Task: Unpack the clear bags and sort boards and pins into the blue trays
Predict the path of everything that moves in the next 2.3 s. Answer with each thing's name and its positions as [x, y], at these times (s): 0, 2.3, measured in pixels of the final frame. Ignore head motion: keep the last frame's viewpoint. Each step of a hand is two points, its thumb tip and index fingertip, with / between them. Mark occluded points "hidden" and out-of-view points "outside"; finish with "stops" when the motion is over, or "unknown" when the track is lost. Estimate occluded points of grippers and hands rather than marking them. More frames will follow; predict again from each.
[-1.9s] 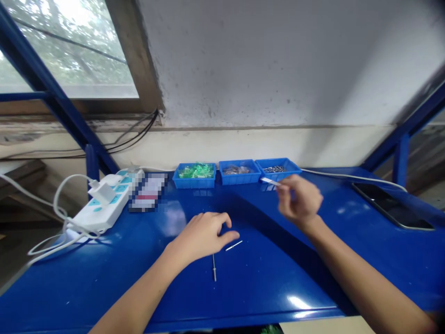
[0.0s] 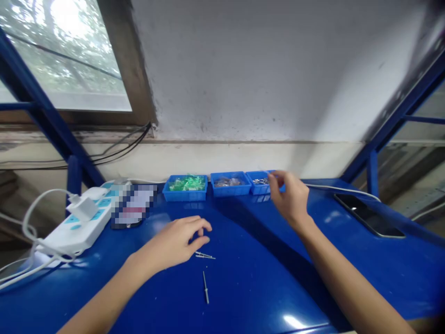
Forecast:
silver metal pin: [205, 257] [209, 241]
left hand: [207, 236]/[211, 232] [203, 241]/[204, 251]
right hand: [268, 181]/[271, 178] [218, 243]/[217, 244]

